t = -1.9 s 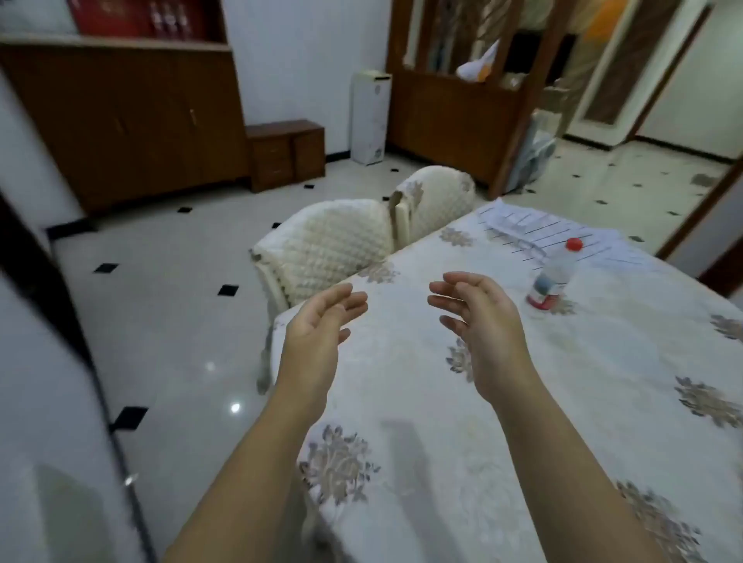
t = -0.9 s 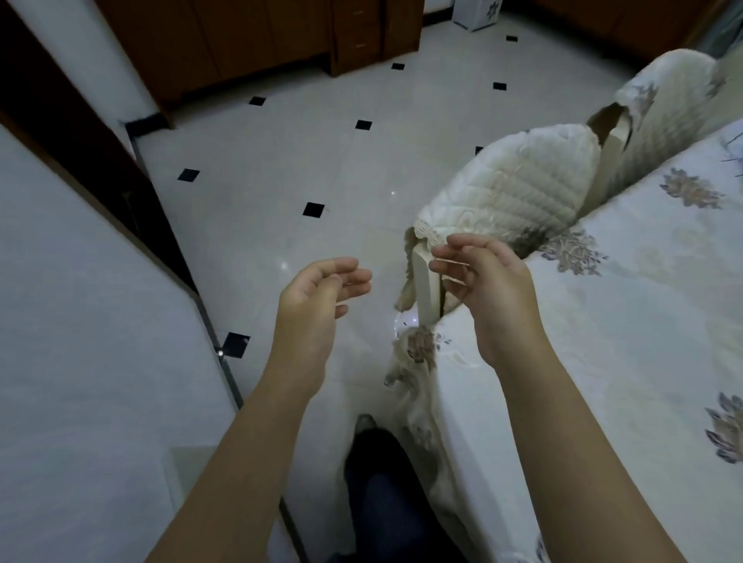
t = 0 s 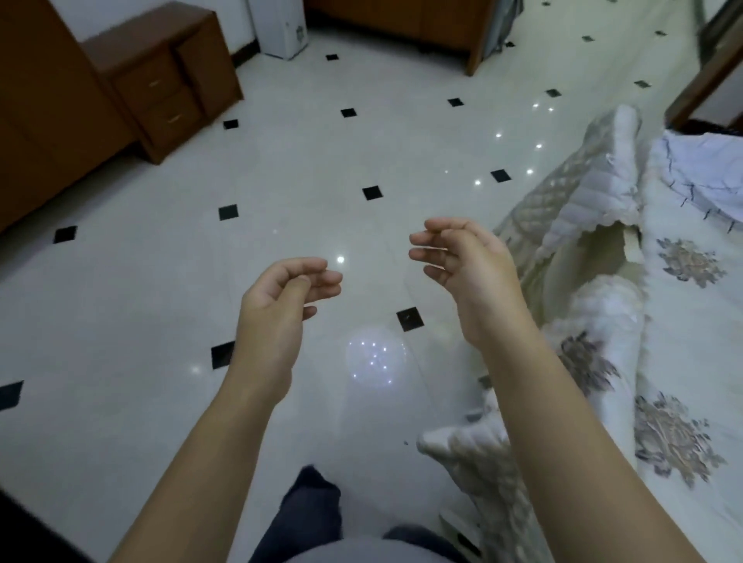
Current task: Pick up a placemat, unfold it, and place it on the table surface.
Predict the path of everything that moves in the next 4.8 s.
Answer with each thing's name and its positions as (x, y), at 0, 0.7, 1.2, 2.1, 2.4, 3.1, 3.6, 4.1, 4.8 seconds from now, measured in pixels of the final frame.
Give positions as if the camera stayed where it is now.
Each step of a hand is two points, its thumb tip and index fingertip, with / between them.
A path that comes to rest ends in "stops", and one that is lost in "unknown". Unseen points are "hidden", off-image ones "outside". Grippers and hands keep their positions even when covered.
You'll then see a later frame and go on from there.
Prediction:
left hand: (299, 281)/(327, 266) (485, 47)/(504, 37) outside outside outside outside outside outside outside
right hand: (443, 240)/(426, 224) (558, 51)/(552, 34) outside outside outside outside outside outside outside

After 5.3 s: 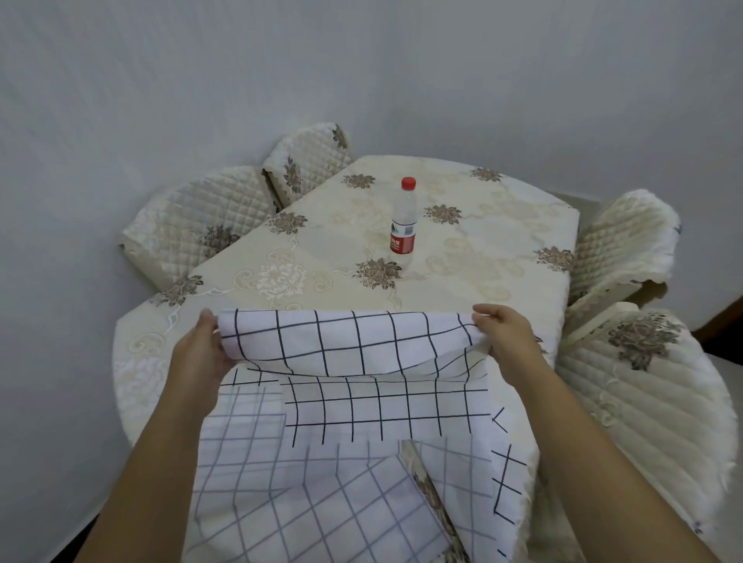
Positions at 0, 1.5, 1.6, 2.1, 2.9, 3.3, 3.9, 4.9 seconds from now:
white grid-pattern placemat: (354, 354) (373, 377) (373, 380) (374, 370) (251, 407) (64, 470) (101, 365) (180, 216)
left hand: (211, 309)/(234, 312) (280, 367)/(277, 352) (281, 372)/(277, 366) (268, 351)/(271, 349) outside/(17, 423) outside outside (124, 141)/(135, 148)
right hand: (474, 315)/(470, 308) (474, 349)/(462, 333) (477, 346)/(463, 332) (484, 325)/(473, 322) (366, 292)/(360, 296) (210, 333)/(198, 349) (203, 275)/(193, 283) (227, 226)/(224, 240)

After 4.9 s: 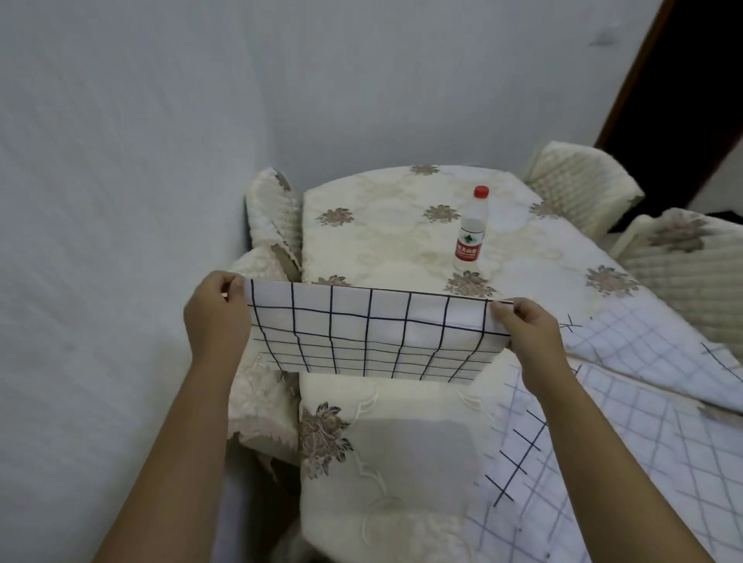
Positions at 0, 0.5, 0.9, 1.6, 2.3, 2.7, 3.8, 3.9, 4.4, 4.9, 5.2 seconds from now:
white grid-pattern placemat: (371, 332) (351, 311) (373, 346) (359, 361) (381, 346) stops
left hand: (232, 277)/(239, 279) (299, 198)/(303, 199) (412, 285)/(410, 268) (329, 372)/(318, 357) (338, 372)/(332, 354) (376, 380)/(378, 370) (350, 310)/(340, 304) (362, 307)/(359, 297) (323, 304)/(311, 297) (347, 339)/(339, 324) (340, 366)/(332, 353)
right hand: (491, 302)/(491, 320) (437, 347)/(436, 351) (453, 372)/(450, 373) (408, 341)/(412, 348) (425, 337)/(427, 346) (381, 370)/(383, 351) (408, 297)/(415, 291) (390, 296)/(392, 291) (422, 292)/(425, 280) (413, 332)/(416, 319) (439, 341)/(441, 329)

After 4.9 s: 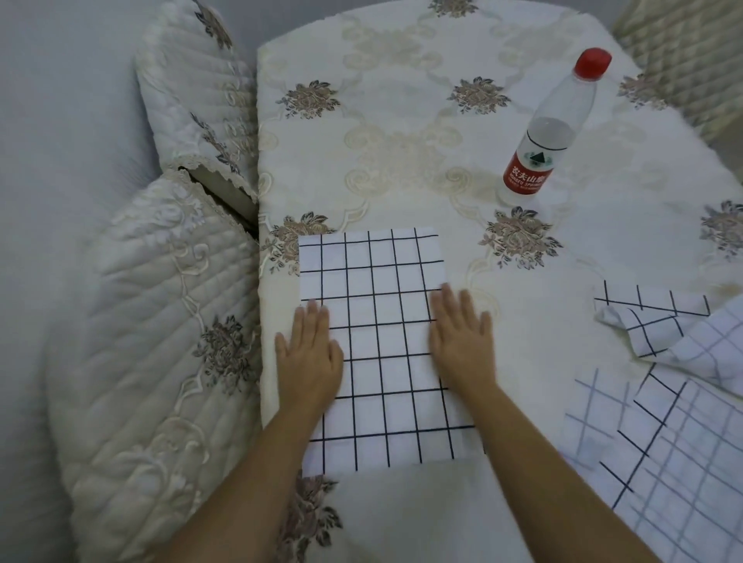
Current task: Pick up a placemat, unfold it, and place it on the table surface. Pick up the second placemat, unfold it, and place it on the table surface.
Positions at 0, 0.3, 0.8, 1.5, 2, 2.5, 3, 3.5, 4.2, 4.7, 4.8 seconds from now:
white grid-pattern placemat: (685, 464) (685, 464) (685, 464) (685, 464) (685, 464) (582, 443) (590, 444) (580, 482) (458, 477) (453, 406) (454, 382)
white grid-pattern placemat: outside outside outside outside outside outside outside outside (673, 523) (742, 555) outside
left hand: (330, 340)/(319, 305) (319, 384)/(309, 353) (317, 444)/(305, 401) outside outside outside/(539, 559) outside outside (319, 557)/outside (263, 415)/(279, 423) (263, 409)/(282, 419)
right hand: (433, 326)/(436, 295) (472, 342)/(476, 316) (481, 419)/(488, 377) outside outside outside outside outside (666, 469)/(638, 445) outside/(698, 292) outside/(739, 270)

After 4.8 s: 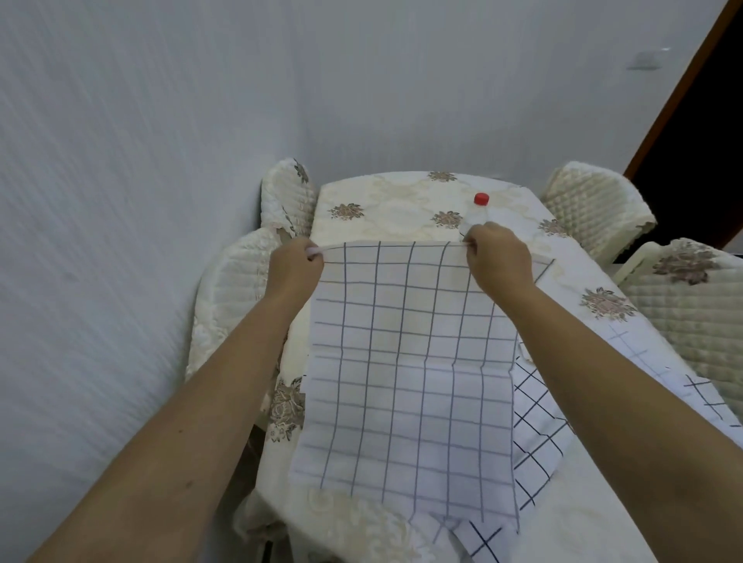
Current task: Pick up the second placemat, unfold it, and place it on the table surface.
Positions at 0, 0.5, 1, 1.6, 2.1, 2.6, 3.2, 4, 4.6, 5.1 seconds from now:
white grid-pattern placemat: (409, 371) (386, 384) (382, 395) (382, 396) (383, 400) (388, 414) (583, 502) outside outside outside
white grid-pattern placemat: (537, 424) (503, 460) (511, 456) (511, 456) (511, 456) (511, 456) (511, 456) (511, 456) hidden hidden
left hand: (313, 251)/(316, 260) (306, 374)/(313, 371) (278, 417)/(295, 413) (306, 387)/(293, 382) (313, 396)/(291, 393) (307, 389)/(310, 385) (481, 425)/(482, 435) outside outside outside
right hand: (480, 240)/(473, 241) (441, 375)/(440, 376) (425, 419)/(426, 419) (457, 399)/(480, 400) (449, 399)/(466, 403) (472, 408)/(478, 410) outside outside outside outside

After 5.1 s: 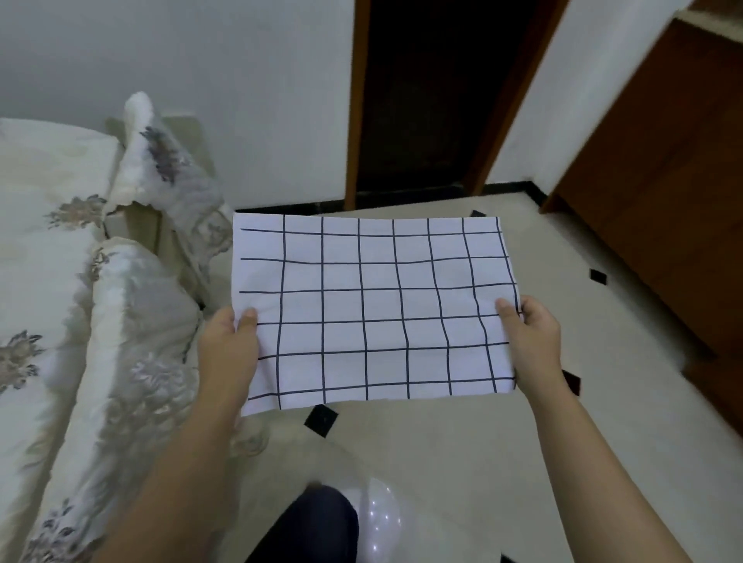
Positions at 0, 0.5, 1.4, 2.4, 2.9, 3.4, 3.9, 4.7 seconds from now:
white grid-pattern placemat: (377, 308) (290, 163) (74, 120) (24, 211) stops
left hand: (248, 305)/(261, 317) (190, 165)/(204, 172) outside/(24, 176) outside outside outside outside (33, 202)/(11, 213)
right hand: (500, 300)/(501, 321) (371, 139)/(370, 148) (104, 55)/(111, 65) (25, 149)/(27, 147) outside outside (14, 158)/(8, 157) (58, 210)/(33, 207)

